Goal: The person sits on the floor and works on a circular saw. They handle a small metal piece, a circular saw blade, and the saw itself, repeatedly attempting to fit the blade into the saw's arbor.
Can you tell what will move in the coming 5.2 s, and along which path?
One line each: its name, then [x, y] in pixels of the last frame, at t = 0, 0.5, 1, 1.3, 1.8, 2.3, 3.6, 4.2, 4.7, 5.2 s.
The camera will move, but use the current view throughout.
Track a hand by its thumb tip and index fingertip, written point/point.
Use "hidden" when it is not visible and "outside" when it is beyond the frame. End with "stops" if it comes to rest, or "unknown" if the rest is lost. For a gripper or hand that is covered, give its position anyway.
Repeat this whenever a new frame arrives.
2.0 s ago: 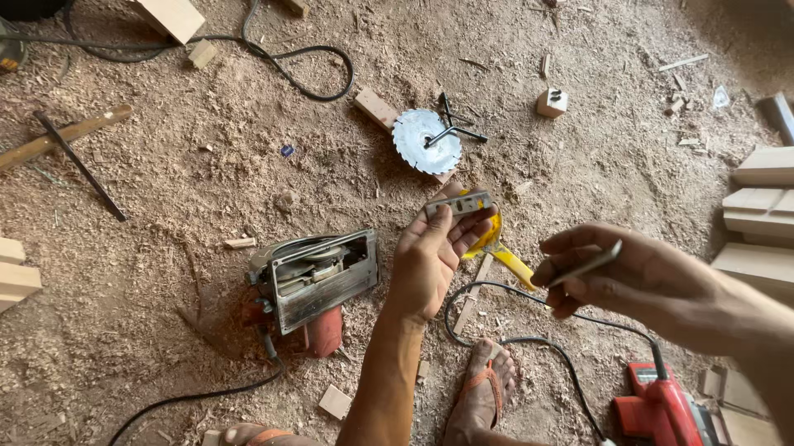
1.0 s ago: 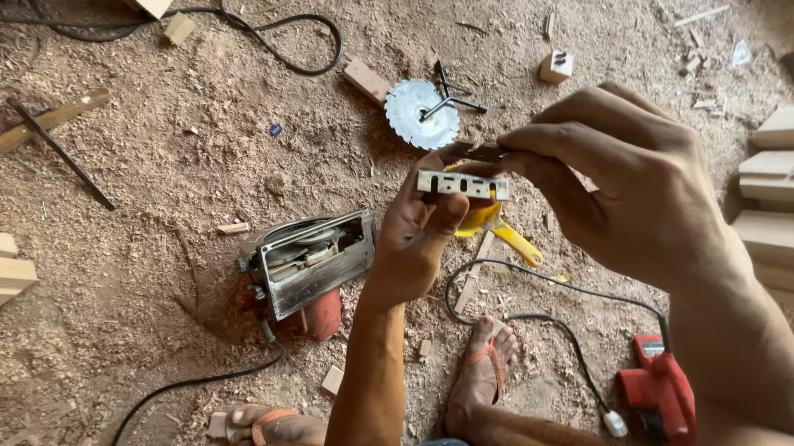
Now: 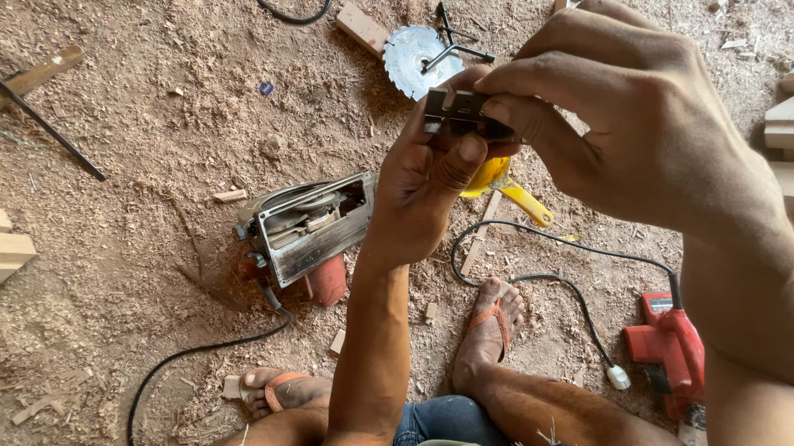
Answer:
silver slotted planer blade: [469, 129] [463, 126] [465, 127] [467, 149] [452, 141] hidden [441, 92] [445, 101] [448, 103] [449, 93]
dark slotted planer blade: [469, 107] [463, 103] [465, 102] [502, 66] [447, 108] [445, 120] [442, 111] stops
left hand: [471, 149]/[477, 91] [468, 149]/[474, 90] [465, 145]/[474, 97] [425, 131]/[468, 110] [410, 132]/[439, 87] [442, 145]/[440, 100] [400, 133]/[433, 104] [400, 130]/[429, 99] [399, 129]/[429, 101] [414, 133]/[444, 109]
right hand: [487, 112]/[487, 86] [491, 102]/[492, 82] [498, 97]/[502, 77] [526, 73]/[514, 61] [475, 163]/[487, 127] [496, 108]/[502, 89] [474, 101]/[470, 89] [479, 99]/[474, 97] [477, 103]/[474, 100] [480, 103]/[480, 96]

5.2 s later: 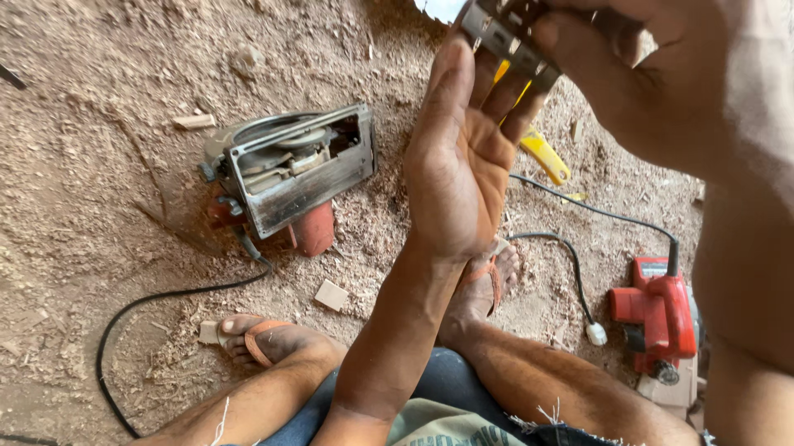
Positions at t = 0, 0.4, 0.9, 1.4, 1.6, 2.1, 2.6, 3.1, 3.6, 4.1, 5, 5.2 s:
silver slotted planer blade: [521, 20] [505, 86] [510, 116] [524, 127] [528, 128] [513, 121] outside outside outside stops
dark slotted planer blade: [509, 47] [482, 71] [464, 99] [471, 99] [468, 102] [462, 98] outside outside outside stops
round toothed saw blade: [439, 7] [439, 7] [439, 7] [439, 7] [439, 7] [439, 7] [439, 7] [439, 7] outside outside [471, 85] [494, 98]
red and silver circular saw: [294, 175] [294, 175] [294, 175] [294, 175] [294, 175] [294, 175] [294, 175] [294, 175] [294, 175] [277, 190] [276, 209] [286, 202]
left hand: [451, 72]/[492, 38] [478, 89]/[492, 52] [498, 100]/[506, 80] [515, 113]/[526, 97] [518, 118]/[523, 89] [491, 90]/[502, 55] [411, 86]/[423, 47] [474, 206]/[475, 174] [178, 241]/[184, 250] [228, 197]/[211, 210] [219, 231]/[191, 181] [225, 285]/[216, 292]
right hand: [550, 37]/[550, 26] [508, 101]/[507, 89] [529, 113]/[515, 117] [533, 123]/[517, 125] [533, 122]/[516, 117] [527, 110]/[509, 116] [433, 131]/[428, 119] outside [383, 33]/outside outside [569, 38]/[553, 22] [582, 40]/[569, 12]

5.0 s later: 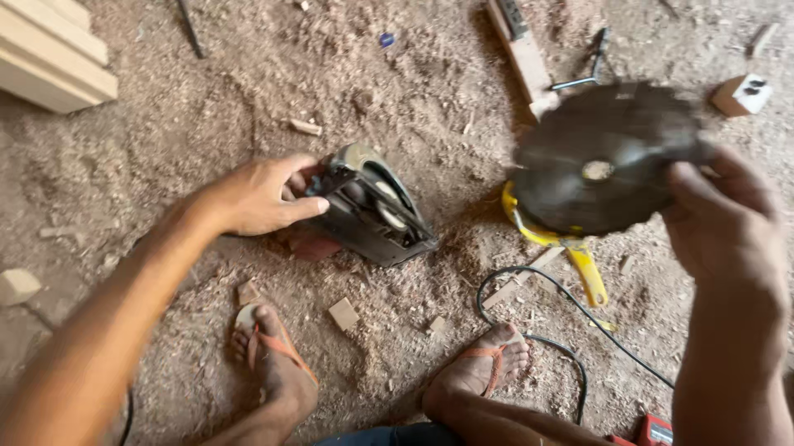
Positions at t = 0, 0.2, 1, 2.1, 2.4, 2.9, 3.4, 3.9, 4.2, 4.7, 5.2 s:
round toothed saw blade: [602, 165] [616, 180] [519, 290] [485, 352] [488, 357] [490, 361] [584, 332] outside outside outside [576, 392]
red and silver circular saw: [362, 208] [368, 207] [368, 207] [391, 210] [392, 209] [392, 211] [386, 214] [382, 236] stops
left hand: [323, 205]/[317, 160] [297, 251]/[286, 254] [316, 260]/[296, 236] [363, 165]/[369, 160] [364, 165]/[370, 159] [365, 168]/[373, 158] [354, 178]/[361, 168] [250, 337]/[256, 335] [408, 421]/[413, 409] [547, 408]/[541, 420] [568, 434]/[552, 401]
right hand: [677, 165]/[667, 148] [689, 170]/[685, 146] [593, 250]/[585, 235] [543, 329]/[542, 312] [549, 336]/[549, 317] [552, 342]/[553, 323] [627, 307]/[624, 284] [720, 260]/[699, 229] [695, 263]/[669, 245] [590, 311]/[574, 292] [567, 355]/[547, 327]

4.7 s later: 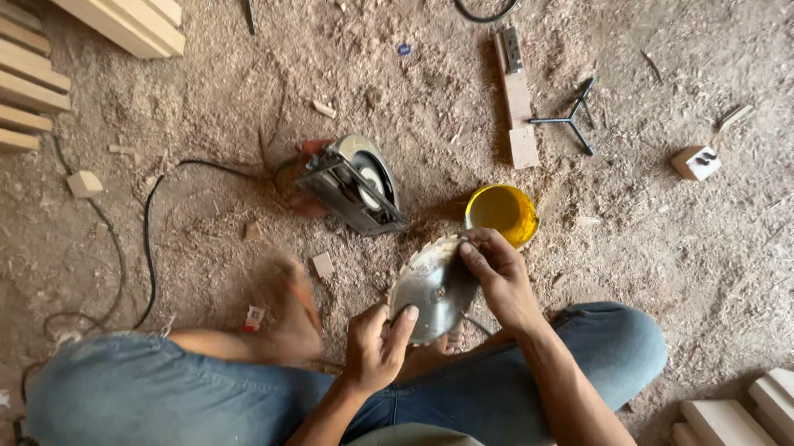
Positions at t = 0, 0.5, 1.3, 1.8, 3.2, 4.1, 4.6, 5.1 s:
round toothed saw blade: [437, 292] [404, 276] [369, 272] [364, 271] [363, 228] stops
left hand: [411, 311]/[407, 321] [419, 331]/[414, 303] [352, 264]/[350, 266] [345, 260]/[347, 257] [343, 192]/[347, 199] stops
right hand: [464, 244]/[461, 232] [446, 283]/[442, 263] [421, 253]/[416, 238] [409, 243]/[402, 240] [382, 193]/[387, 200] stops

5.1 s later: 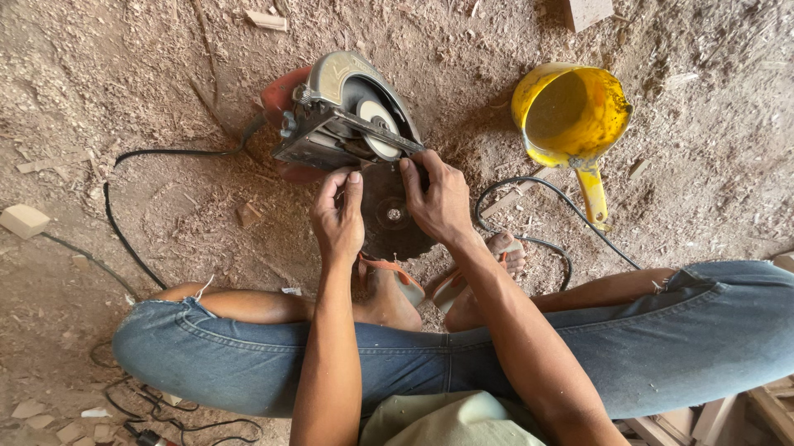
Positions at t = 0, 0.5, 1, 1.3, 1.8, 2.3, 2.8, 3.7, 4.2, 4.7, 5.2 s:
round toothed saw blade: [393, 214] [395, 214] [398, 213] [399, 215] [414, 272] [415, 273] [399, 268] [396, 230] [390, 220] stops
left hand: [355, 175]/[359, 173] [357, 175]/[359, 173] [358, 176]/[359, 175] [359, 177]/[363, 180] [398, 265]/[390, 260] [397, 265]/[394, 260] [355, 252]/[353, 249] [358, 188]/[366, 187] [354, 177]/[364, 178] stops
right hand: [404, 161]/[413, 167] [404, 161]/[411, 165] [405, 161]/[413, 163] [408, 162]/[413, 166] [423, 213]/[418, 219] [425, 212]/[419, 216] [419, 226]/[419, 228] [409, 191]/[414, 187] [401, 175]/[405, 174] [398, 170]/[402, 173] [397, 169]/[403, 173]

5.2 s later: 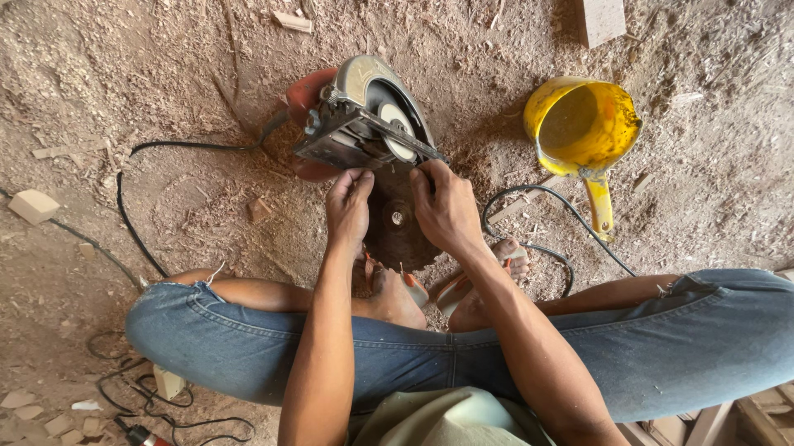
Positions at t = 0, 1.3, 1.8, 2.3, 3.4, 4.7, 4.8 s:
round toothed saw blade: [397, 217] [394, 216] [401, 227] [410, 231] [407, 222] stops
left hand: [369, 173]/[377, 175] [367, 172]/[376, 172] [355, 191]/[365, 194] [374, 195]/[374, 195] [374, 184]/[371, 184] stops
right hand: [414, 172]/[418, 176] [411, 170]/[416, 177] [425, 188]/[431, 184] [429, 182]/[432, 184] [426, 175]/[431, 182] stops

